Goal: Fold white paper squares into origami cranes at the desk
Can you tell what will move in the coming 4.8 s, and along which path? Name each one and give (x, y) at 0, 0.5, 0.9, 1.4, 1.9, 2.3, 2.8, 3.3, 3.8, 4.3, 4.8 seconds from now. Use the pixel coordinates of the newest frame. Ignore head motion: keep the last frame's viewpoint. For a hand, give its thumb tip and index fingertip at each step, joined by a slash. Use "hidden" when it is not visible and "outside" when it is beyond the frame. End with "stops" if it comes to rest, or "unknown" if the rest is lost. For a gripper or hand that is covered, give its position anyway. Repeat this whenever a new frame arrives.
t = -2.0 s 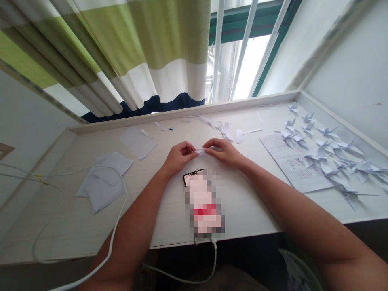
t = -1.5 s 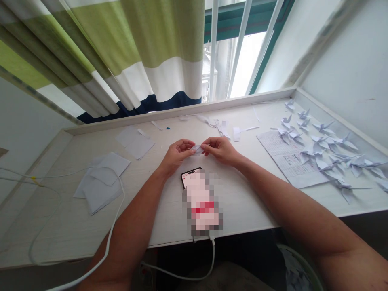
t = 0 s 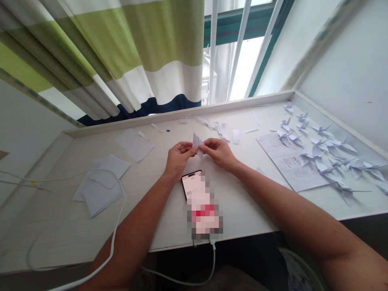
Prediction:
left hand: (200, 147)/(193, 145) (202, 149)/(200, 149) (206, 151)/(202, 156) (205, 150)/(202, 154) (203, 150)/(202, 153) (203, 151)/(202, 153) (204, 152)/(202, 154) (204, 151)/(202, 153) (204, 151)/(201, 154) (201, 149)/(201, 156) (199, 146)/(197, 157)

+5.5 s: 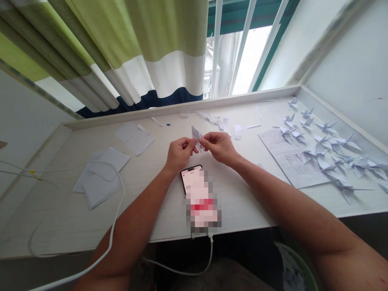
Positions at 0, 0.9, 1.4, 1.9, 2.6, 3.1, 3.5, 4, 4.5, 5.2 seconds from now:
partly folded white paper crane: (198, 137) (201, 136) (199, 147) stops
left hand: (200, 138)/(198, 146) (191, 139)/(189, 127) (197, 149)/(200, 150) (198, 149)/(201, 151) (197, 147)/(199, 146) (198, 146)/(199, 149) (199, 149)/(201, 152) (199, 147)/(200, 149) stops
right hand: (197, 139)/(202, 145) (205, 137)/(202, 140) (202, 148)/(198, 150) (202, 149)/(198, 150) (203, 146)/(201, 147) (205, 145)/(201, 143) (204, 147)/(200, 147) (204, 145)/(198, 138) (203, 144)/(201, 131) (204, 146)/(200, 139)

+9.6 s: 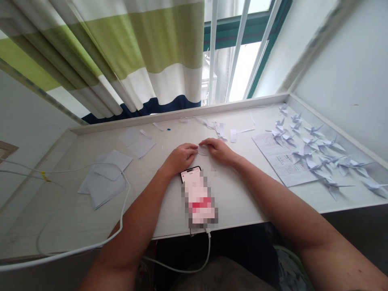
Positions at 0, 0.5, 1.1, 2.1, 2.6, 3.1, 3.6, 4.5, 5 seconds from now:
left hand: (193, 154)/(200, 154) (196, 153)/(197, 153) (194, 153)/(197, 152) (195, 150)/(196, 151) (195, 149)/(196, 151) (195, 150)/(196, 151) (195, 150)/(195, 152) (192, 151)/(193, 148) (190, 151)/(191, 142)
right hand: (210, 145)/(198, 145) (206, 150)/(196, 152) (198, 151)/(195, 152) (199, 149)/(196, 144) (201, 148)/(197, 144) (200, 147)/(196, 146) (198, 146)/(196, 148) (195, 149)/(195, 149) (195, 149)/(195, 149)

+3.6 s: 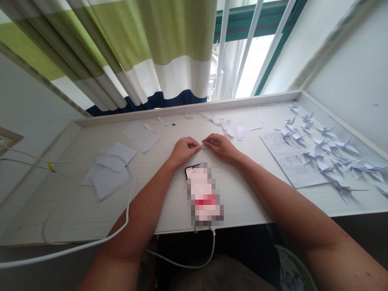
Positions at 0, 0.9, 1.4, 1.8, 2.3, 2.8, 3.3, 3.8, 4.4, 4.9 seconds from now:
partly folded white paper crane: (201, 146) (199, 146) (197, 148) (197, 148) (197, 147) (199, 148) (200, 148) (202, 146) (201, 134) (203, 139)
left hand: (200, 147)/(201, 149) (197, 147)/(199, 144) (195, 148)/(196, 138) (195, 147)/(195, 139) (194, 143)/(196, 141) (198, 148)/(199, 145) (199, 148)/(200, 146) (199, 148)/(202, 147) (201, 138)/(197, 135) (206, 140)/(201, 135)

